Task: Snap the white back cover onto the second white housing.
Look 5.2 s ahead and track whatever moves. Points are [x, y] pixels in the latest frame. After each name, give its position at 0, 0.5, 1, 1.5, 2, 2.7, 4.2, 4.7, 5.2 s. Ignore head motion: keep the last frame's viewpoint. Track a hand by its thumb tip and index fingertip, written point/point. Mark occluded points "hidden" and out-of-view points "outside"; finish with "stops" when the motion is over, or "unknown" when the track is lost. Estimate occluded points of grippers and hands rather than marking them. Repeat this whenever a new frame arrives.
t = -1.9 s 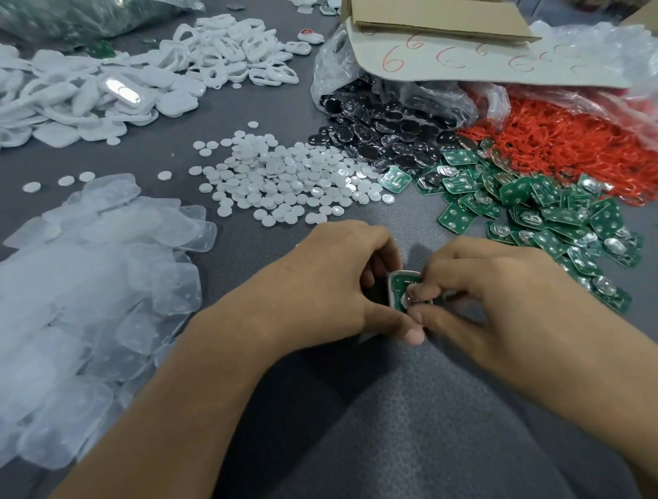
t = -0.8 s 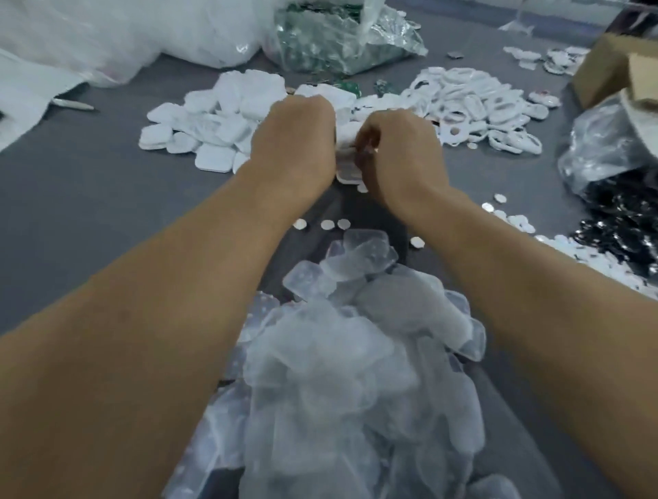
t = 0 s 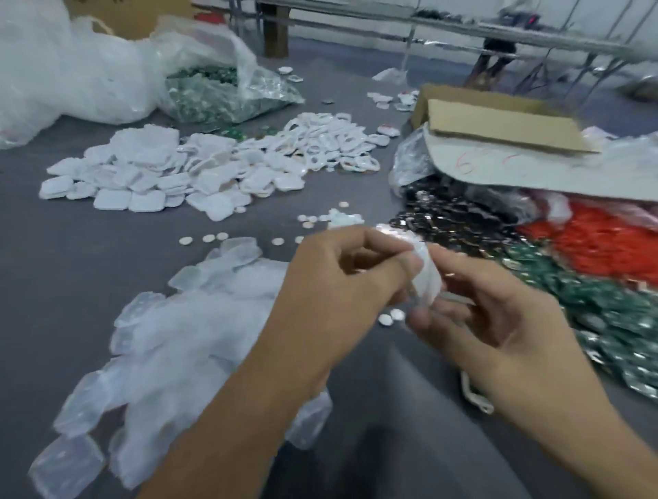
white plastic housing: [475, 393] [475, 393] [475, 393] [475, 375] [470, 380] [468, 380] [489, 345] [487, 349] [576, 399]
white back cover: [419, 264] [502, 330] [477, 336] [549, 410] [501, 371] [473, 376] [486, 339] [484, 343] [570, 393]
left hand: [415, 264]/[418, 263] [537, 345]/[522, 326] [496, 317]/[496, 303] [500, 403]/[502, 326] [484, 406]/[496, 328] [495, 407]/[489, 322] [489, 347]/[503, 335] [497, 359]/[497, 344] [594, 405]/[612, 378]
right hand: [417, 309]/[422, 254] [508, 366]/[519, 316] [481, 358]/[495, 300] [548, 444]/[548, 382] [509, 390]/[503, 355] [481, 400]/[471, 362] [517, 358]/[529, 332] [511, 365]/[520, 355] [624, 417]/[637, 410]

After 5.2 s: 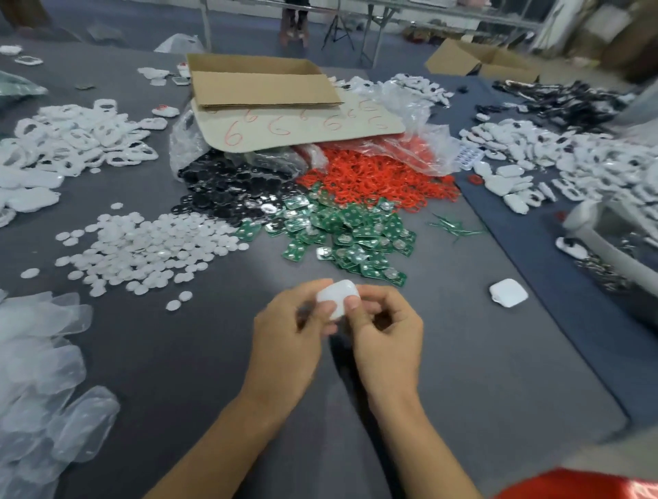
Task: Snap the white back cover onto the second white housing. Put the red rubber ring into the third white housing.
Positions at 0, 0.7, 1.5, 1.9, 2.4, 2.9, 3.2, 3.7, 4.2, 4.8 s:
white plastic housing: [337, 300] [511, 280] hidden hidden hidden [514, 281] stops
white back cover: [337, 297] [511, 277] hidden hidden hidden [515, 279] stops
white plastic housing with two holes: hidden hidden hidden [88, 148] [243, 306] [294, 359] [289, 364] stops
red rubber ring: hidden hidden hidden hidden hidden hidden hidden hidden [351, 163] [290, 251]
left hand: [330, 302]/[335, 279] [457, 291]/[474, 265] [111, 171]/[112, 165] [89, 151]/[91, 153] [238, 292]/[236, 284] [282, 347]/[292, 338] [278, 307]/[285, 298] [339, 189]/[342, 182] [344, 169]/[348, 161] [286, 255]/[291, 251]
right hand: [351, 301]/[351, 294] [505, 298]/[522, 282] [128, 170]/[126, 165] [117, 156]/[103, 154] [251, 309]/[244, 305] [283, 368]/[289, 343] [316, 322]/[315, 301] [357, 189]/[347, 181] [356, 166]/[349, 167] [290, 252]/[293, 257]

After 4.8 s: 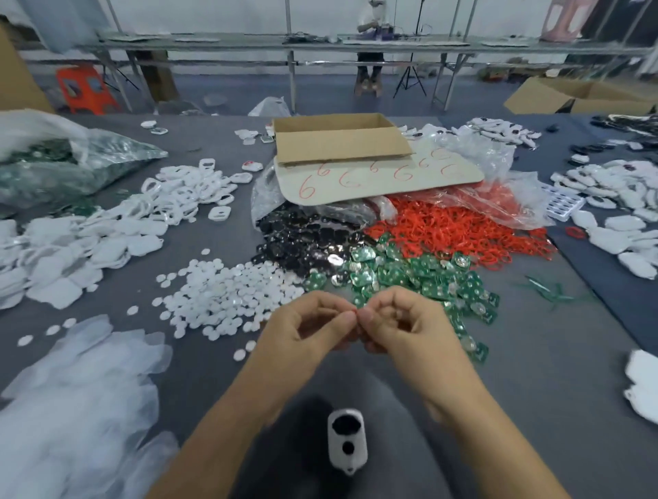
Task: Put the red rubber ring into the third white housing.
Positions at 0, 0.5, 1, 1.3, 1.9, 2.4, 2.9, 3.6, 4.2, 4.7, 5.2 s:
red rubber ring: [358, 313] [354, 350] [353, 353] [374, 389] [349, 414] [350, 416] [350, 415] [352, 412] [358, 412] [357, 413] [351, 417]
left hand: [354, 318]/[359, 314] [342, 360]/[344, 359] [356, 371]/[348, 359] [349, 476]/[358, 361] [347, 476]/[351, 366] [346, 471]/[349, 370] [347, 469]/[349, 377] [348, 471]/[349, 381] [349, 470]/[350, 384] stops
right hand: [358, 313]/[361, 320] [356, 364]/[353, 362] [353, 350]/[355, 333] [374, 409]/[362, 392] [347, 428]/[332, 410] [349, 431]/[331, 420] [348, 433]/[343, 400] [371, 435]/[358, 436] [375, 438]/[346, 417] [367, 436]/[343, 422] [348, 429]/[335, 410]

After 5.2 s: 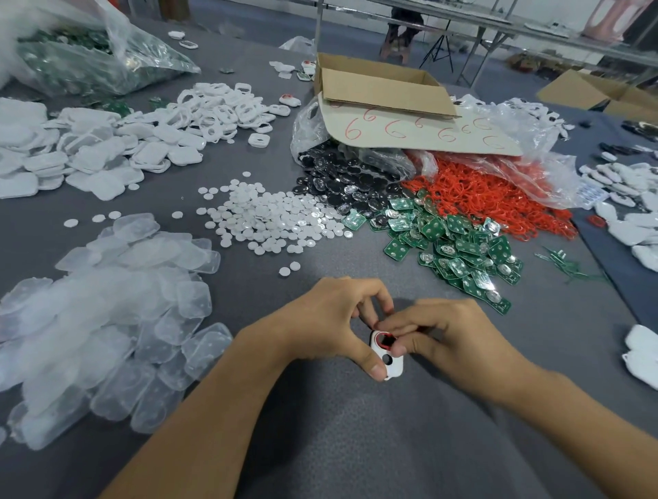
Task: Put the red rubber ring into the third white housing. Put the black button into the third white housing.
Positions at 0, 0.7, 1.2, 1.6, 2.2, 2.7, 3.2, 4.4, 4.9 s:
white plastic housing with two holes: [387, 354] [387, 355] [386, 353] [383, 339] [364, 352] [364, 352] [364, 352] [367, 358] [369, 359]
red rubber ring: [386, 341] [381, 339] [385, 339] [382, 330] [367, 341] [367, 341] [367, 341] [364, 346] [366, 346]
black button: hidden hidden hidden hidden hidden [390, 222] [423, 313] [368, 345] [368, 347]
left hand: [387, 378]/[391, 313] [387, 379]/[382, 316] [390, 378]/[394, 310] [386, 369]/[397, 317] [363, 235]/[385, 222] [384, 230]/[388, 223] [414, 318]/[406, 304] [365, 402]/[395, 310] [366, 398]/[391, 314]
right hand: [389, 346]/[379, 329] [382, 351]/[381, 332] [385, 334]/[389, 335] [387, 325]/[389, 325] [394, 221]/[392, 207] [396, 233]/[386, 220] [423, 323]/[423, 291] [378, 355]/[361, 337] [366, 361]/[378, 345]

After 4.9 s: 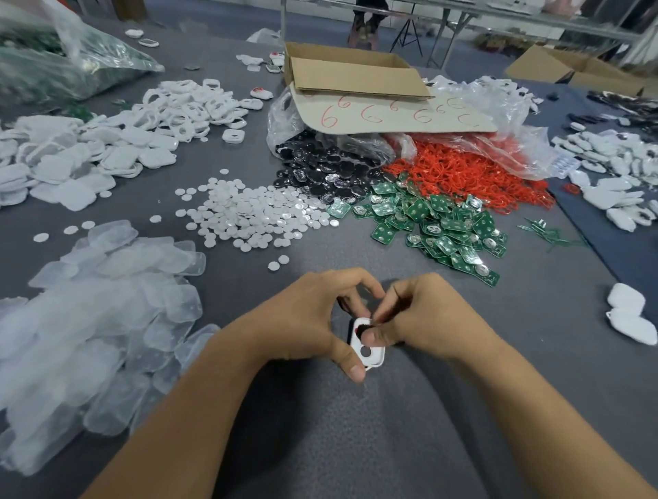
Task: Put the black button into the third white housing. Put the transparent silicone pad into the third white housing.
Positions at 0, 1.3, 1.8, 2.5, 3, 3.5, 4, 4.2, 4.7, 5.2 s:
small white round button: [284, 259] [336, 259] [376, 322] [366, 351] [365, 353] [365, 353] [365, 352] [365, 352] [365, 352] hidden
transparent silicone pad: hidden hidden hidden hidden hidden hidden [185, 260] [235, 250] [364, 295] [376, 319]
left hand: [368, 382]/[385, 297] [335, 250]/[334, 241] [371, 341]/[379, 268] [359, 382]/[385, 296] [361, 379]/[383, 297] [275, 293]/[307, 263] [160, 266]/[187, 239] [168, 263]/[188, 232] [368, 307]/[356, 262] [373, 318]/[359, 290]
right hand: [364, 346]/[375, 329] [338, 262]/[332, 258] [390, 320]/[380, 326] [361, 349]/[373, 343] [365, 342]/[356, 333] [310, 305]/[303, 293] [203, 265]/[200, 257] [249, 250]/[248, 241] [374, 305]/[365, 270] [384, 327]/[374, 341]

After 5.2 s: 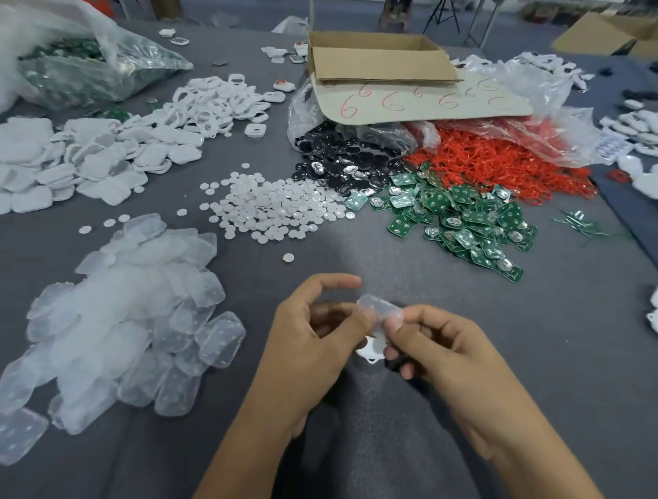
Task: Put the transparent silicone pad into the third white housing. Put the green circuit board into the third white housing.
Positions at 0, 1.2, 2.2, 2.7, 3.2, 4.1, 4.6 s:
transparent silicone pad: [378, 313] [378, 326] [369, 338] stops
green circuit board: hidden hidden hidden hidden [485, 257] [440, 247] [373, 296]
left hand: [377, 312]/[365, 283] [386, 389]/[365, 272] [383, 377]/[361, 284] [403, 394]/[373, 289] [468, 235]/[459, 226] [425, 256]/[432, 233] [360, 297]/[360, 274]
right hand: [387, 321]/[378, 335] [389, 311]/[388, 321] [371, 345]/[365, 330] [415, 308]/[411, 289] [468, 254]/[475, 244] [452, 260]/[448, 239] [385, 309]/[383, 281]

